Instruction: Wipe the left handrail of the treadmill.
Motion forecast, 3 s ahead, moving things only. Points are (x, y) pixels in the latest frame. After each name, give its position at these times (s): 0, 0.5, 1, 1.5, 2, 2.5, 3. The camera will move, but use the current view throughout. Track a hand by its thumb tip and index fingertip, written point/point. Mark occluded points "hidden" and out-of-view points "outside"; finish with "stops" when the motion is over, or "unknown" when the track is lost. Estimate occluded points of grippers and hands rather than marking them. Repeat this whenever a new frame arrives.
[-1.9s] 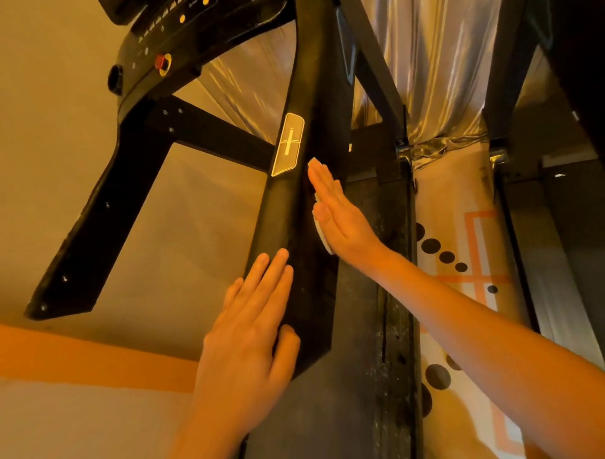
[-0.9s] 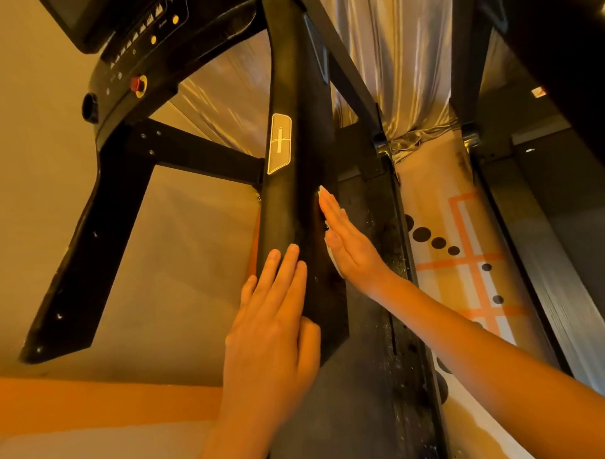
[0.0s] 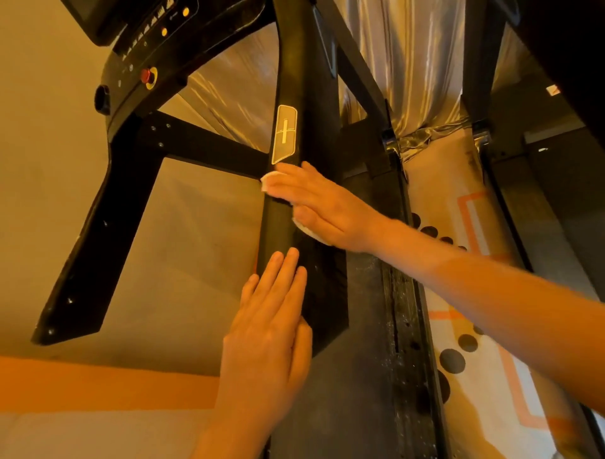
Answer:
white cleaning wipe: (288, 203) (287, 214) (316, 228) (284, 211) (278, 218) (323, 226) (331, 239)
left hand: (304, 309)/(304, 263) (303, 312)/(301, 271) (304, 313)/(301, 272) (303, 308)/(300, 272) (302, 308)/(300, 272) (298, 309)/(303, 272) (312, 316)/(316, 285)
right hand: (291, 207)/(274, 186) (291, 221)/(273, 193) (313, 230)/(300, 199) (292, 224)/(270, 205) (286, 228)/(264, 214) (322, 239)/(310, 205) (330, 244)/(321, 208)

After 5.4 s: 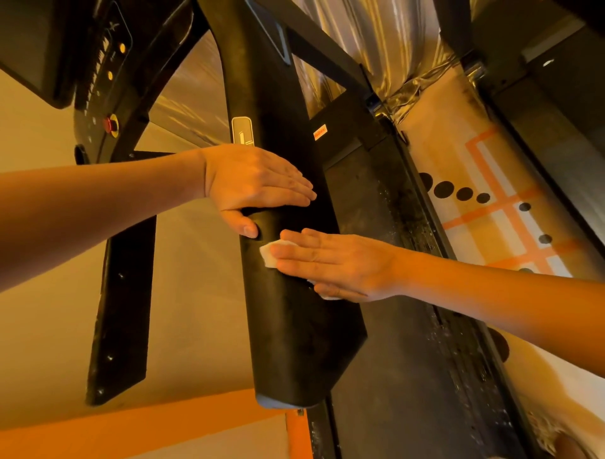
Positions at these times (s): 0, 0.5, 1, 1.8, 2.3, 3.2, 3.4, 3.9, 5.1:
white cleaning wipe: hidden hidden (282, 260) (272, 265) (328, 257) (300, 273) (278, 275) (265, 289) (310, 272)

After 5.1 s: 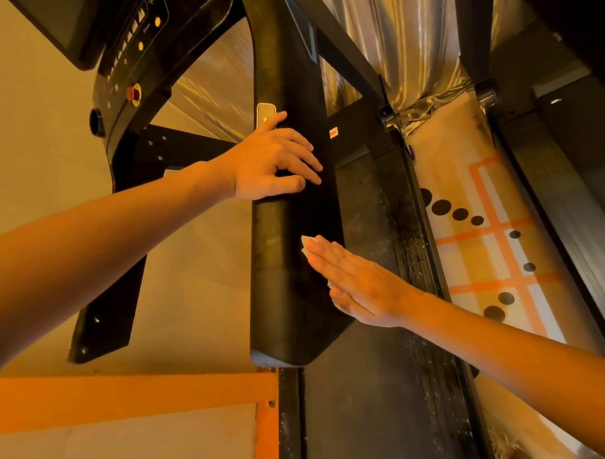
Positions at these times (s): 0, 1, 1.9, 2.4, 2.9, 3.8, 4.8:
white cleaning wipe: (313, 254) (275, 269) (283, 275) (291, 281) (262, 293) (267, 335) (313, 305)
left hand: (306, 172)/(316, 184) (305, 172)/(314, 186) (302, 197)/(304, 157) (299, 197)/(308, 162) (299, 198)/(307, 165) (298, 197)/(308, 167) (298, 202)/(306, 171)
right hand: (322, 280)/(303, 242) (294, 289)/(268, 262) (303, 302)/(278, 269) (315, 305)/(284, 276) (287, 309)/(259, 283) (271, 341)/(245, 316) (322, 331)/(311, 300)

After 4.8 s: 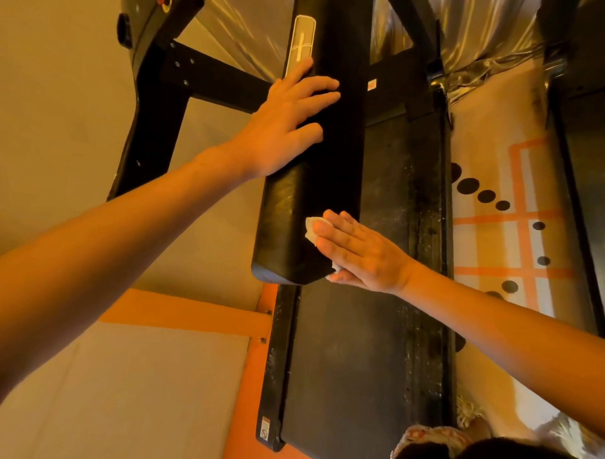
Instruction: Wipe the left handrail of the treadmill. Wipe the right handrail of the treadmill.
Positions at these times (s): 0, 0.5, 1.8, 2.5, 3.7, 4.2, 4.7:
white cleaning wipe: (319, 237) (346, 240) (253, 379) (184, 407) (50, 293) (37, 254) (62, 247)
left hand: (323, 129)/(337, 99) (323, 127)/(338, 99) (212, 433)/(210, 388) outside/(146, 454) (29, 326)/(31, 315) (21, 278)/(30, 275) (36, 265)/(42, 264)
right hand: (323, 265)/(318, 229) (349, 255)/(338, 228) (246, 382)/(251, 362) (177, 406)/(180, 398) (49, 290)/(47, 282) (40, 252)/(30, 245) (51, 242)/(66, 244)

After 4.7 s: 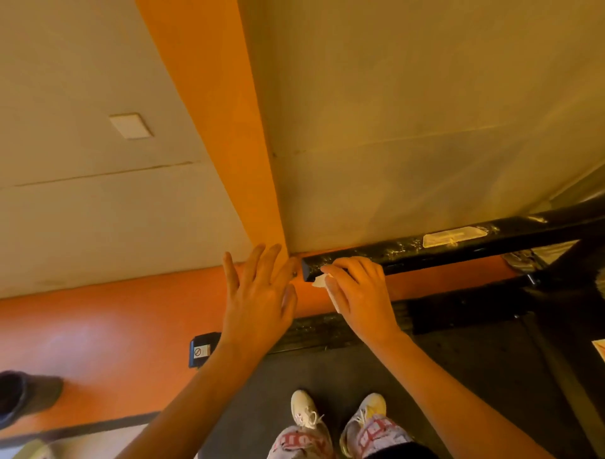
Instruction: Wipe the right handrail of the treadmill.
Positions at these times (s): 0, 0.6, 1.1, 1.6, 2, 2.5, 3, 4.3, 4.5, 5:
white cleaning wipe: (325, 286) (326, 264) (334, 264) (338, 267) (338, 268) (343, 268) (332, 260) (333, 276) (333, 273) (336, 272)
left hand: (288, 284)/(289, 261) (301, 283)/(297, 263) (324, 278)/(322, 260) (326, 276)/(324, 264) (331, 267)/(330, 252) (345, 267)/(331, 260) (336, 258)/(322, 252) (330, 254)/(326, 258) stops
right hand: (328, 278)/(327, 266) (328, 245)/(329, 243) (332, 257)/(338, 253) (341, 267)/(342, 257) (344, 268)/(345, 256) (369, 256)/(363, 251) (389, 250)/(382, 247) (391, 241)/(392, 240) stops

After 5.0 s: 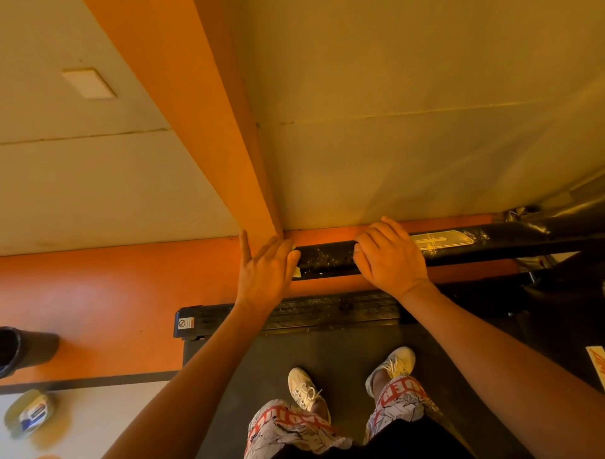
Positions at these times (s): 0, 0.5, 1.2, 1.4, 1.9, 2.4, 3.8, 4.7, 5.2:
white cleaning wipe: (296, 272) (313, 275) (317, 265) (309, 266) (316, 271) (331, 273) (372, 265) (390, 266) (402, 264)
left hand: (289, 250)/(288, 250) (308, 258)/(300, 247) (306, 255)/(307, 256) (298, 255)/(299, 254) (307, 250)/(308, 249) (323, 253)/(317, 243) (363, 245)/(358, 238) (382, 244)/(376, 239) (397, 245)/(389, 233)
right hand: (358, 241)/(363, 238) (358, 242)/(362, 239) (357, 242)/(362, 238) (357, 242)/(362, 238) (358, 241)/(362, 241) (359, 241)/(363, 241) (429, 258)/(436, 232) stops

